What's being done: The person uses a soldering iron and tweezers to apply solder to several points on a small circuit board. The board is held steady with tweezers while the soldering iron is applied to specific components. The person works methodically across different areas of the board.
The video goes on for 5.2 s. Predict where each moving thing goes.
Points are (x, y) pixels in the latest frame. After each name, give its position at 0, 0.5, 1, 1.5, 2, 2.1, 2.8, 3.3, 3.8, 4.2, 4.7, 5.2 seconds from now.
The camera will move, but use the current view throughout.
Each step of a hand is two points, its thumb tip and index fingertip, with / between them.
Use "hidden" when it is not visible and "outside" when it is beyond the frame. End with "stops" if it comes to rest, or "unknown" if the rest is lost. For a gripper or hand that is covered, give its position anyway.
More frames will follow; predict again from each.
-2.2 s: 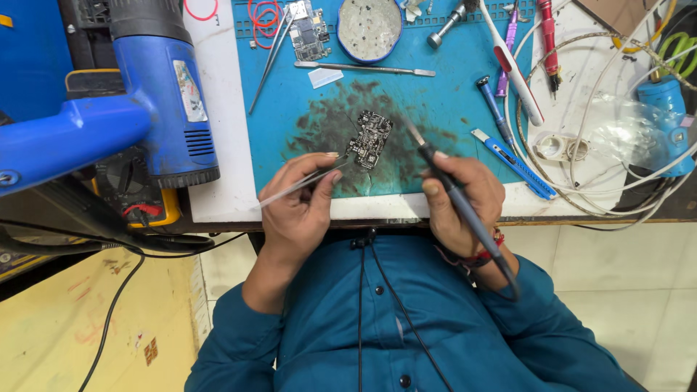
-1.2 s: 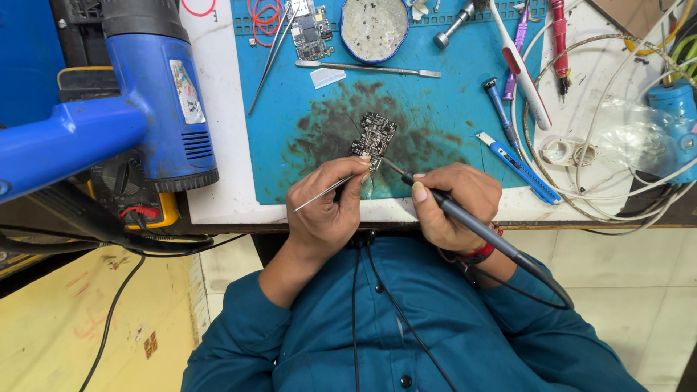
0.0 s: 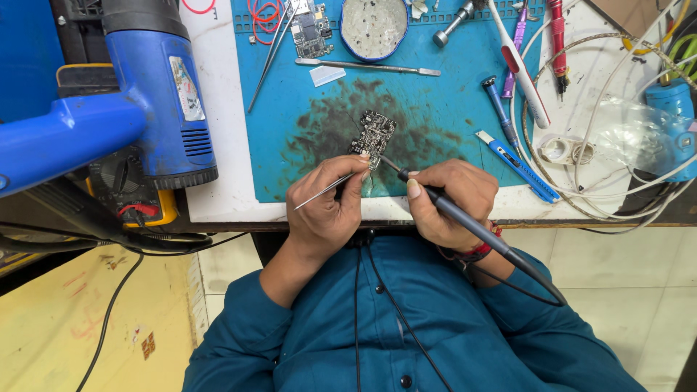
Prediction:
grey soldering iron: (463, 218) (462, 216) (462, 216) (462, 216) (462, 217) (463, 216) (461, 220) (460, 219) (455, 217) (453, 213) (449, 213) (454, 203)
metal tweezers: (329, 188) (329, 191) (334, 196) (333, 195) (334, 196) (335, 197) (334, 197) (332, 191) (300, 156) (291, 45) (304, 38) (279, 114)
left hand: (366, 170)/(360, 162) (367, 169)/(364, 161) (371, 168)/(368, 163) (369, 170)/(367, 164) (371, 169)/(367, 164) (371, 169)/(367, 164) (371, 169)/(368, 161) (368, 169)/(365, 161) (350, 145)/(345, 124) (337, 35)/(332, 22) (343, 30)/(343, 19) (336, 110)/(331, 99)
right hand: (410, 179)/(419, 177) (412, 178)/(419, 175) (410, 178)/(418, 176) (412, 177)/(420, 175) (410, 179)/(418, 177) (412, 178)/(419, 177) (411, 181)/(417, 179) (409, 180)/(416, 176) (408, 176)/(414, 171) (406, 173)/(412, 165) (403, 172)/(411, 163) (410, 166)/(427, 150)

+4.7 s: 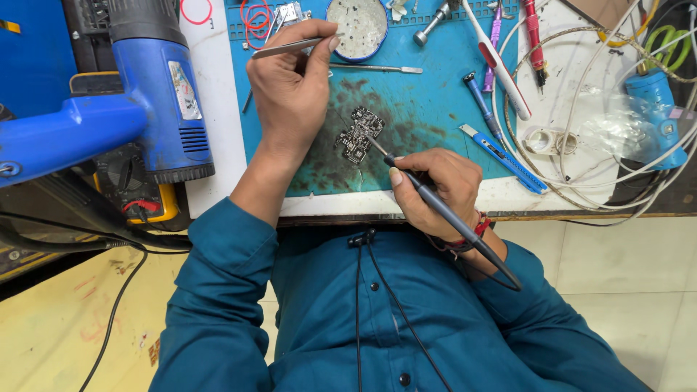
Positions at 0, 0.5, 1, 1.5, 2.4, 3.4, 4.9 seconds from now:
grey soldering iron: (441, 208) (445, 197) (457, 204) (454, 203) (452, 204) (455, 197) (454, 207)
metal tweezers: (296, 45) (274, 116) (312, 160) (319, 159) (318, 159) (310, 155) (318, 156)
left hand: (332, 37)/(332, 26) (329, 112)/(323, 101) (353, 153)/(350, 146) (357, 153)/(354, 147) (355, 152)/(350, 146) (352, 149)/(345, 143) (355, 152)/(350, 149)
right hand: (394, 169)/(402, 160) (402, 163)/(417, 147) (407, 169)/(415, 172) (403, 168)/(410, 169) (400, 169)/(407, 170) (404, 167)/(414, 155) (402, 173)/(412, 175)

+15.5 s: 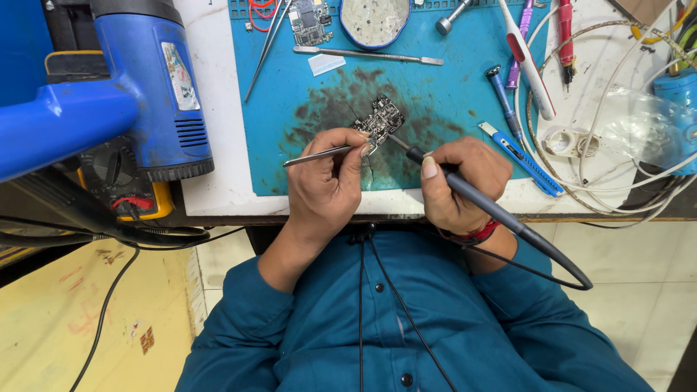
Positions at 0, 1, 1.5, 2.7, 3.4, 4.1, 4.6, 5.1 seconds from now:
grey soldering iron: (478, 198) (409, 175) (445, 178) (470, 203) stops
right hand: (427, 156)/(437, 162) (387, 150)/(390, 115) (413, 139)/(433, 123) (418, 164)/(426, 167) stops

